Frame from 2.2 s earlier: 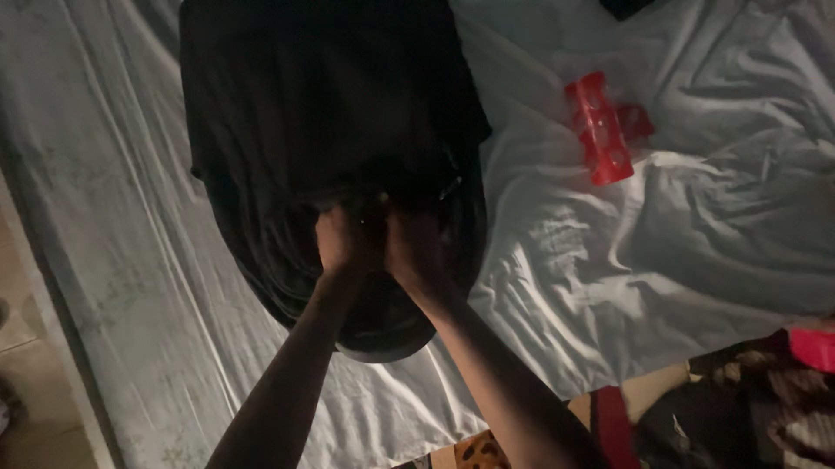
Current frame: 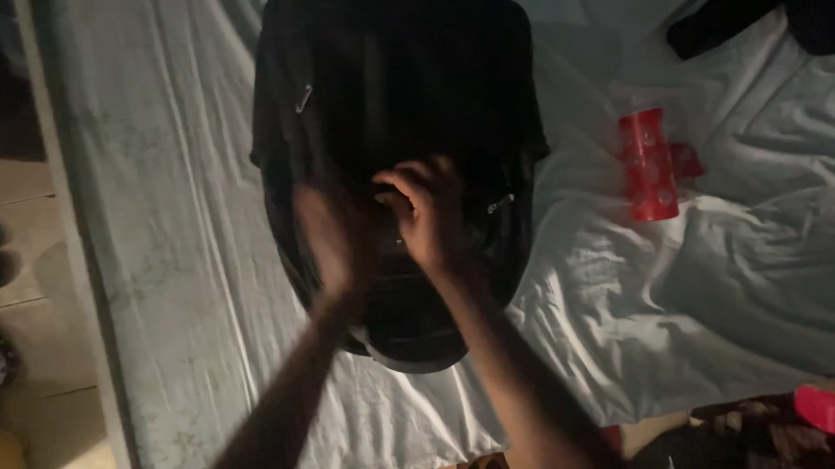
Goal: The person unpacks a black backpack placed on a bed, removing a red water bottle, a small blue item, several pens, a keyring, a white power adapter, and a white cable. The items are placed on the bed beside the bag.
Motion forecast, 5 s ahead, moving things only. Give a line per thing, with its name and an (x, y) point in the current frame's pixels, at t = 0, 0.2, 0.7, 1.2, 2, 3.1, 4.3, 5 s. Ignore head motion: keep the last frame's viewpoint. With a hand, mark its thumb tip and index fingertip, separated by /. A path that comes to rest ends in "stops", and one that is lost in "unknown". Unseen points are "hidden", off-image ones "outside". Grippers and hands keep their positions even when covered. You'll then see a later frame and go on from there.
black backpack: (398, 156) (384, 157) (387, 163) (379, 154) (367, 164) (374, 165) (383, 171) (378, 173)
small tube with blue cap: hidden hidden hidden hidden hidden (438, 241) (451, 247) (522, 207)
left hand: (345, 199)/(328, 175) (444, 251)/(439, 229) (436, 235)/(445, 222) (446, 256)/(448, 251) (401, 288)/(398, 296) (291, 213)/(290, 203) (385, 198)/(401, 157) (384, 198)/(400, 157)
right hand: (374, 189)/(376, 174) (368, 185)/(365, 166) (498, 211)/(498, 191) (484, 256)/(482, 252) (429, 321)/(413, 294) (433, 178)/(440, 173) (471, 231)/(454, 221) (517, 231)/(510, 202)

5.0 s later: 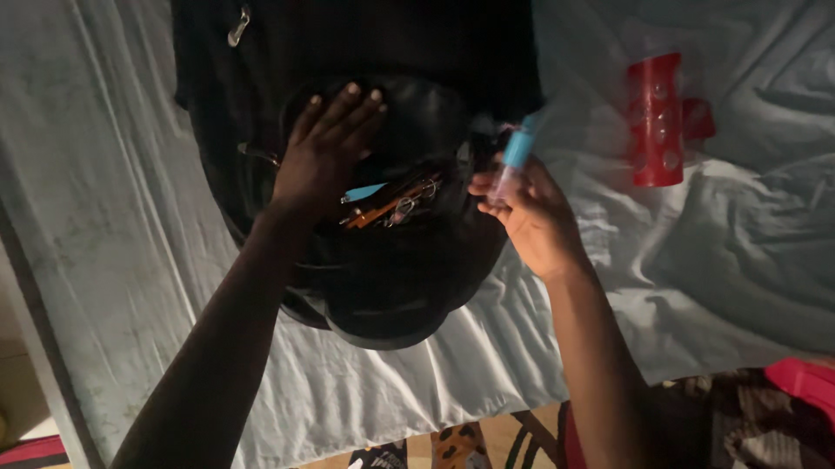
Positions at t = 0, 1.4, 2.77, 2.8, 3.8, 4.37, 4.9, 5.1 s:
black backpack: (359, 124) (353, 97) (353, 97) (353, 97) (346, 137) (338, 129) (344, 142) (354, 143)
small tube with blue cap: (514, 159) (560, 158) (583, 151) stops
bunch of orange and dark pens: (389, 203) (389, 203) (389, 203) (389, 203) (389, 203) (366, 176) (356, 154) (350, 157)
left hand: (366, 153)/(383, 106) (507, 175)/(513, 133) (517, 207)/(519, 169) (505, 214)/(508, 172) (381, 177)/(393, 110) (357, 133)/(363, 127) (377, 161)/(389, 149) (354, 142)/(384, 145)
right hand: (508, 187)/(500, 158) (552, 170)/(563, 159) (543, 203)/(561, 175) (524, 206)/(541, 176) (445, 135)/(450, 113) (397, 187)/(401, 176) (372, 172)/(364, 179) (368, 172)/(356, 172)

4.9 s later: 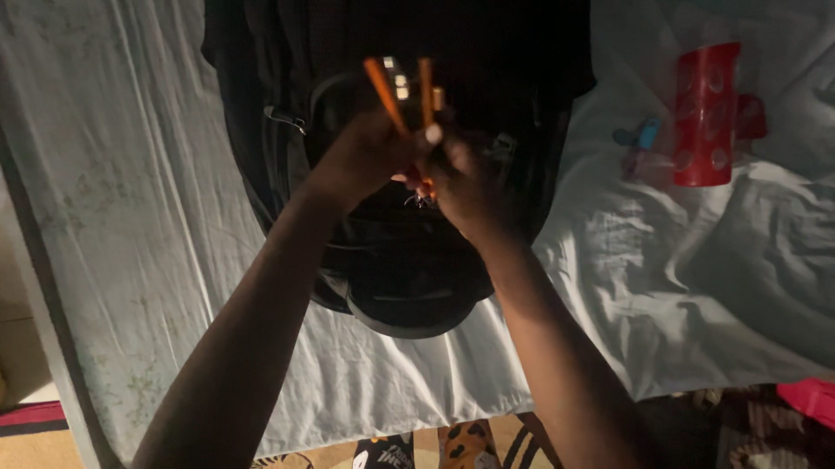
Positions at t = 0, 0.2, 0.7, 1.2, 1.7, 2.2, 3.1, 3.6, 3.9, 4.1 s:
bunch of orange and dark pens: (407, 120) (401, 122) (380, 124) (391, 124) (371, 112) (354, 123) (359, 123) (350, 114) stops
bunch of metal keys: (421, 199) (421, 199) (421, 199) (421, 199) (421, 199) (421, 199) (421, 199) (459, 176) (457, 176) (455, 158)
left hand: (435, 128)/(444, 117) (411, 105)/(439, 112) (403, 103)/(432, 102) (413, 120)/(435, 124) (404, 109)/(419, 116) (395, 114)/(402, 113) (405, 106)/(418, 98) (394, 99)/(406, 86) stops
right hand: (422, 141)/(411, 149) (419, 140)/(403, 140) (436, 144)/(433, 141) (416, 144)/(408, 138) (411, 161)/(411, 134) (406, 168)/(411, 155) (442, 196)/(438, 170) (497, 141)/(485, 137) (484, 135)/(465, 132) (468, 136)/(447, 110)

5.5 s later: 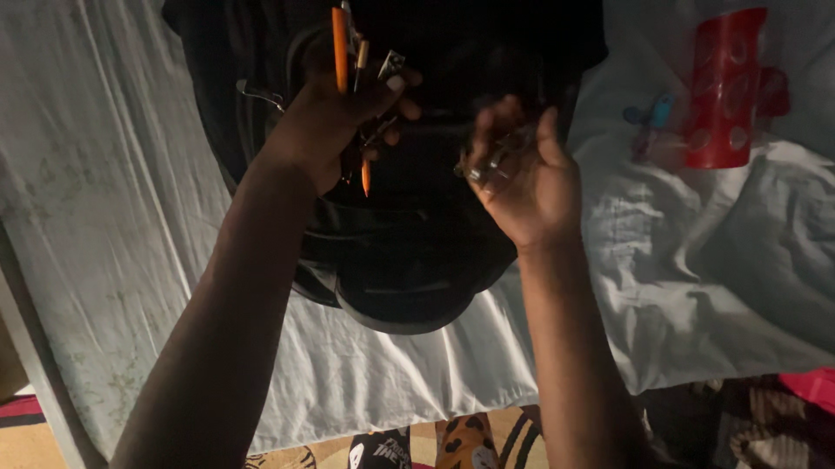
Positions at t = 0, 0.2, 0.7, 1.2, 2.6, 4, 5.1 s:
black backpack: (382, 89) (388, 90) (380, 95) (418, 38) stops
bunch of orange and dark pens: (354, 99) (357, 102) (350, 104) (401, 182) (626, 143) (625, 150) (643, 167)
bunch of metal keys: (488, 167) (501, 164) (448, 166) (484, 175) (686, 139) (727, 140) (724, 109)
silver nail clipper: (388, 81) (391, 82) (386, 84) (422, 141) (648, 122) (625, 132) hidden
left hand: (397, 81)/(412, 80) (398, 83)/(412, 85) (395, 90)/(408, 85) (440, 163)/(456, 156) (641, 129)/(648, 133) (635, 136)/(627, 141) (647, 158)/(642, 161)
right hand: (549, 115)/(523, 112) (492, 131)/(492, 138) (439, 161)/(449, 167) (513, 139)/(485, 122) (704, 120)/(677, 102) (742, 120)/(721, 111) (685, 157)/(660, 154)

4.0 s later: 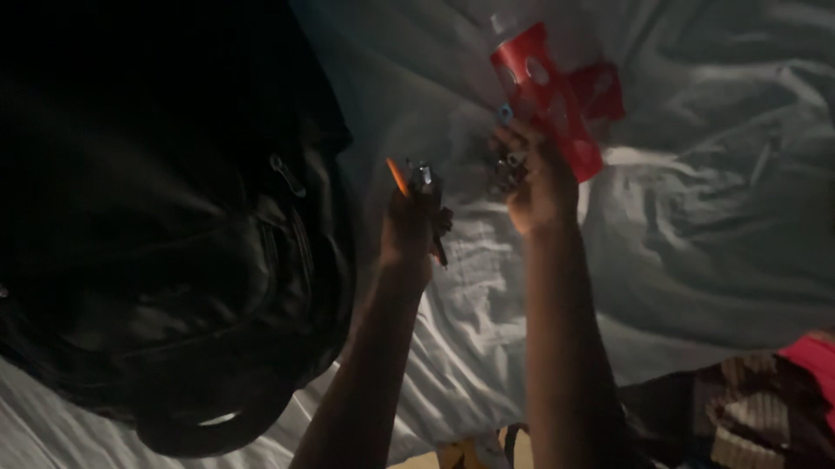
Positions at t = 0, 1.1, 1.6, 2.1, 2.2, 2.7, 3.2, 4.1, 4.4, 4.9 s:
bunch of orange and dark pens: (417, 208) (440, 219) (429, 217) (437, 223) (438, 223) (443, 217) (442, 218) (470, 197) (495, 173) (498, 164)
bunch of metal keys: (506, 169) (466, 160) stops
left hand: (433, 185)/(434, 188) (452, 203)/(454, 202) (434, 199)/(444, 187) (451, 203)/(455, 188) (456, 206)/(459, 193) (455, 196)/(460, 177) (454, 195)/(470, 182) (462, 198)/(471, 175) (461, 202)/(470, 180) (331, 226)/(335, 196)
right hand: (530, 135)/(513, 129) (480, 194)/(463, 195) (491, 196)/(492, 173) (509, 189)/(507, 167) (493, 197)/(491, 170) (495, 196)/(496, 169) (468, 216)/(467, 196) (497, 196)/(499, 173) (493, 195)/(502, 172) (422, 205)/(421, 174)

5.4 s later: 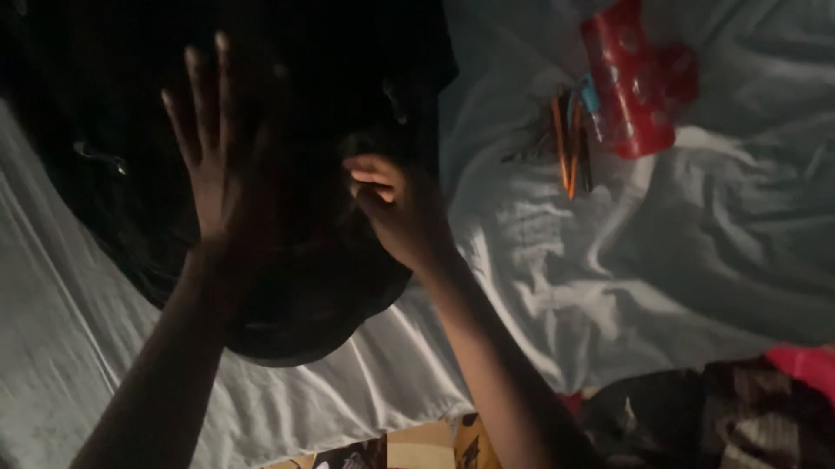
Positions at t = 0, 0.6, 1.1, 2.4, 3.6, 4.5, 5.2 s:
black backpack: (241, 104) (225, 97) (221, 109) (182, 96) (163, 87) stops
small dark glossy item: hidden hidden hidden (238, 60) (247, 77) (538, 147) (528, 130)
left hand: (301, 137)/(273, 70) (146, 24)/(146, 9) (175, 99)/(172, 63) outside (275, 105)/(312, 32) (473, 246)/(480, 182) (302, 197)/(298, 153)
right hand: (352, 182)/(343, 160) (283, 192)/(281, 153) (276, 43)/(282, 35) (300, 64)/(272, 43) (236, 118)/(261, 74) (518, 152)/(547, 137) (416, 150)/(427, 118)

